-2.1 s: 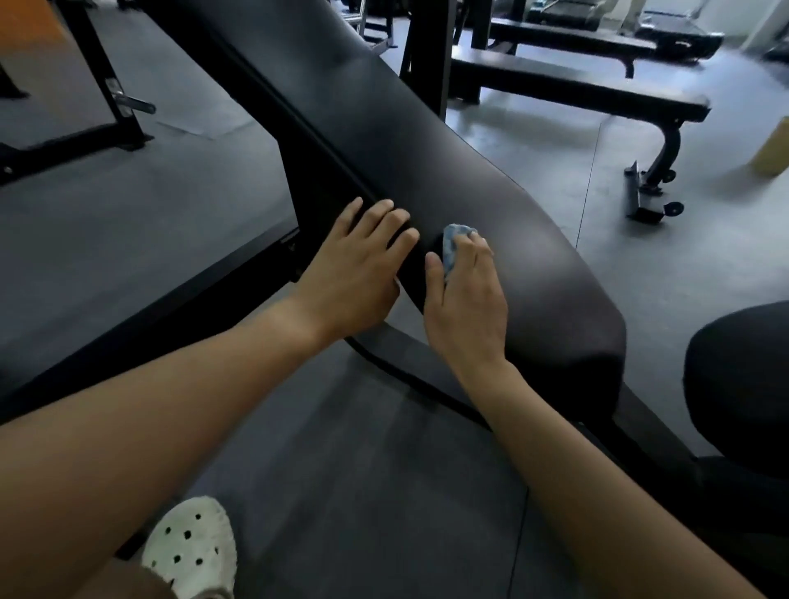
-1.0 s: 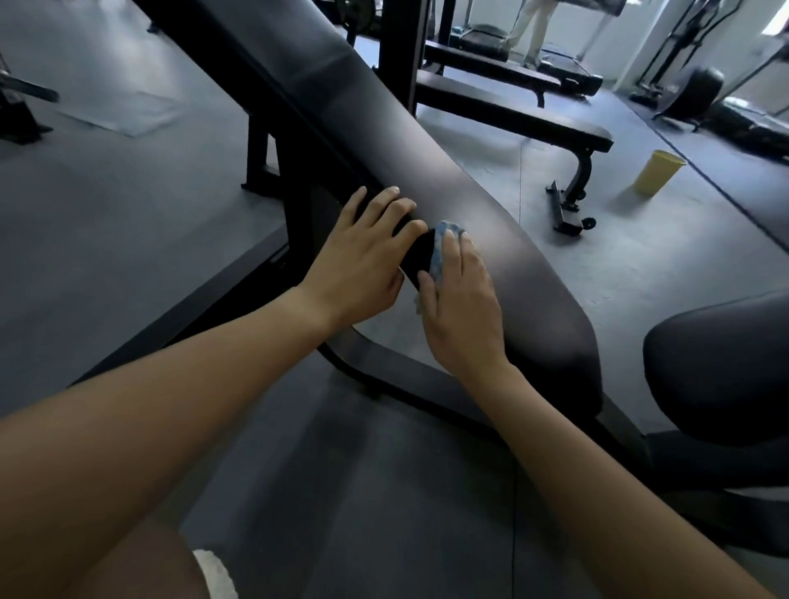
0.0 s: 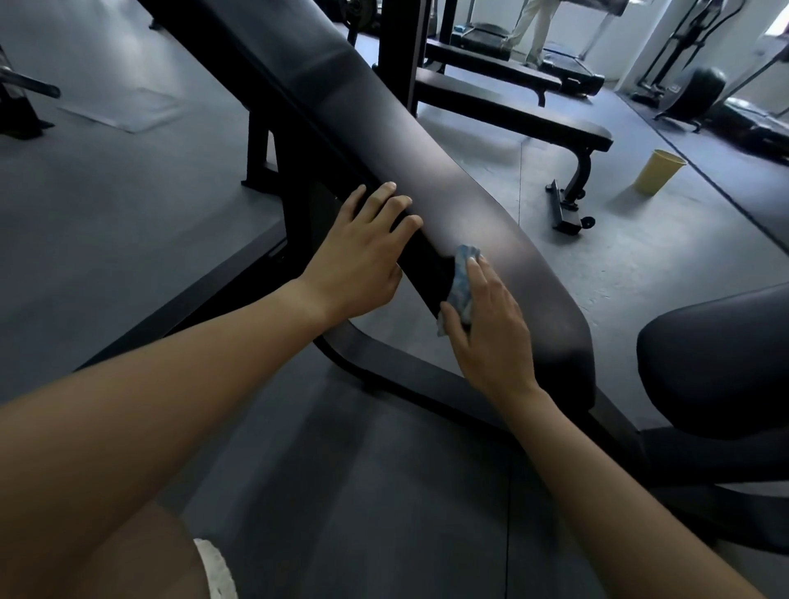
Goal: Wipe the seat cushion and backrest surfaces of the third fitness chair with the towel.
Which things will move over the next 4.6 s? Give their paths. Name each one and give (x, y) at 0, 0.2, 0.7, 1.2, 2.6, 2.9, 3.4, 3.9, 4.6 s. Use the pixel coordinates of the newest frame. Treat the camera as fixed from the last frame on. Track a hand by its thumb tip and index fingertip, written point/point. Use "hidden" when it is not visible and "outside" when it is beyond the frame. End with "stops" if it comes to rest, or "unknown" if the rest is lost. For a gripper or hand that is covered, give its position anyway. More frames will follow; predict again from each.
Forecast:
small blue-gray towel: (461, 284) (459, 281) (416, 226) (378, 183) (348, 145) (300, 91) (296, 89) (295, 94) (307, 101)
left hand: (391, 258)/(409, 219) (384, 251)/(406, 215) (349, 208)/(356, 162) (323, 188)/(324, 134) (286, 158)/(267, 99) (279, 147)/(260, 90) (262, 131)/(236, 77) (234, 105)/(214, 56) (255, 103)/(214, 53)
right hand: (445, 305)/(475, 258) (445, 294)/(472, 258) (402, 253)/(432, 206) (373, 208)/(392, 154) (340, 166)/(355, 115) (293, 117)/(308, 60) (285, 102)/(304, 50) (284, 125)/(301, 57) (307, 133)/(313, 74)

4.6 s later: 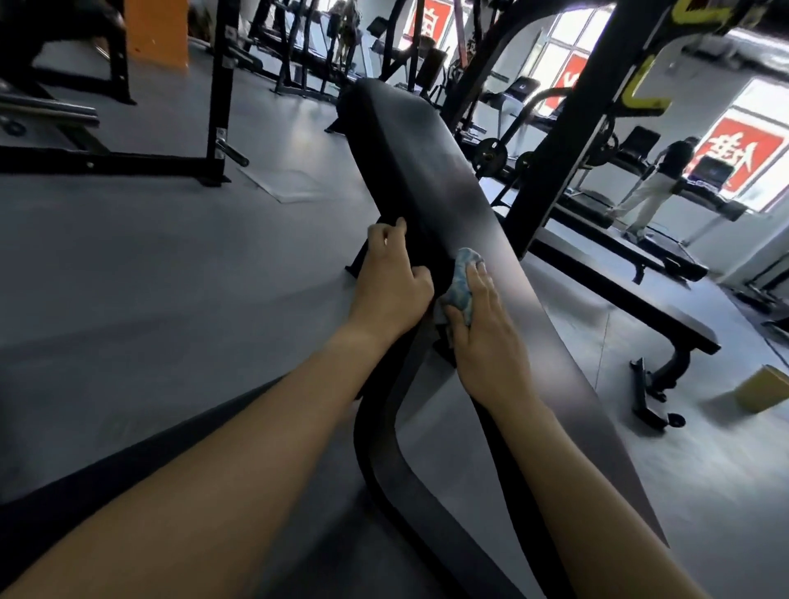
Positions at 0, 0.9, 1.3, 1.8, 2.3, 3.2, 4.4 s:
small blue-gray towel: (462, 280) (432, 237) (388, 144) (391, 161) (366, 109) (392, 174) (444, 262)
left hand: (418, 269)/(401, 222) (388, 211)/(389, 179) (385, 211)/(375, 162) (385, 205)/(365, 149) (388, 200)/(373, 150) (389, 217)/(367, 156) (412, 260)/(399, 194)
right hand: (452, 305)/(476, 261) (428, 263)/(443, 211) (380, 158)/(394, 105) (392, 177)/(400, 130) (372, 138)/(363, 89) (403, 204)/(382, 177) (442, 286)/(457, 251)

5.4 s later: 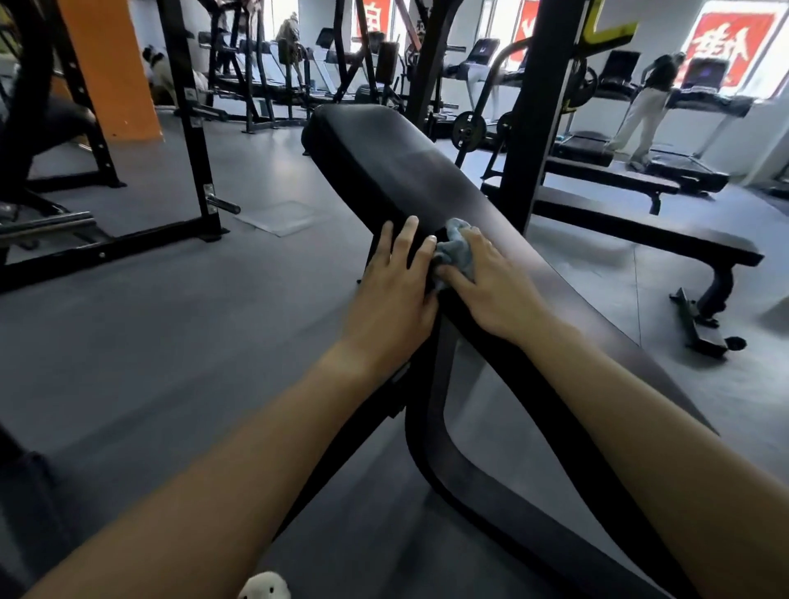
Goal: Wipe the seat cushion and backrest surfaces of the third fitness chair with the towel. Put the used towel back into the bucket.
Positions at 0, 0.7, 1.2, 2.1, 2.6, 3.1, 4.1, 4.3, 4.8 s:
small blue-gray towel: (454, 251) (535, 364) (617, 470) outside hidden hidden hidden hidden hidden
left hand: (431, 290)/(427, 239) (479, 375)/(491, 312) (565, 458)/(567, 398) unknown
right hand: (440, 263)/(456, 229) (530, 399)/(545, 348) (640, 493)/(641, 476) outside unknown

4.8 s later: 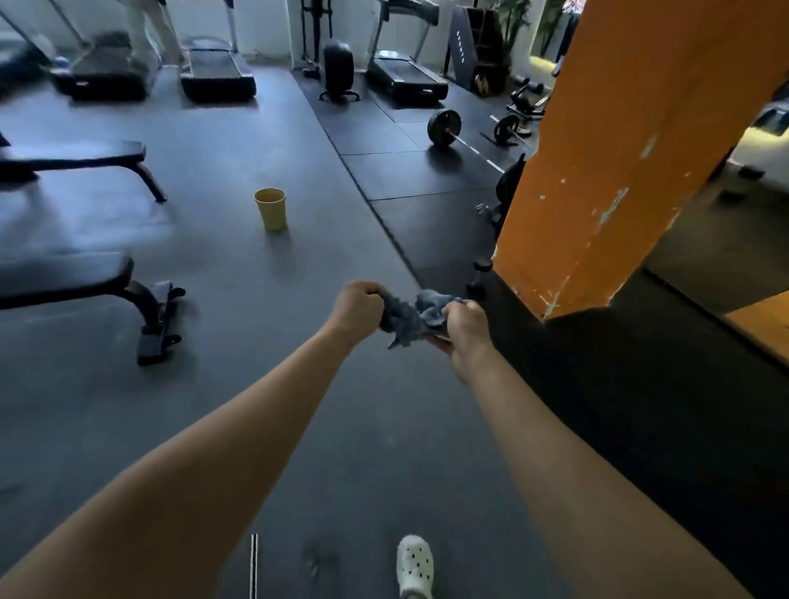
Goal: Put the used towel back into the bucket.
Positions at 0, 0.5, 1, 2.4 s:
small blue-gray towel: (414, 316) (345, 209) (318, 138) (249, 136)
left hand: (366, 314)/(391, 311) (332, 200)/(327, 198) (308, 141)/(294, 138) (243, 137)/(243, 138)
right hand: (443, 314)/(437, 304) (365, 209)/(357, 195) (327, 131)/(315, 121) (255, 133)/(250, 129)

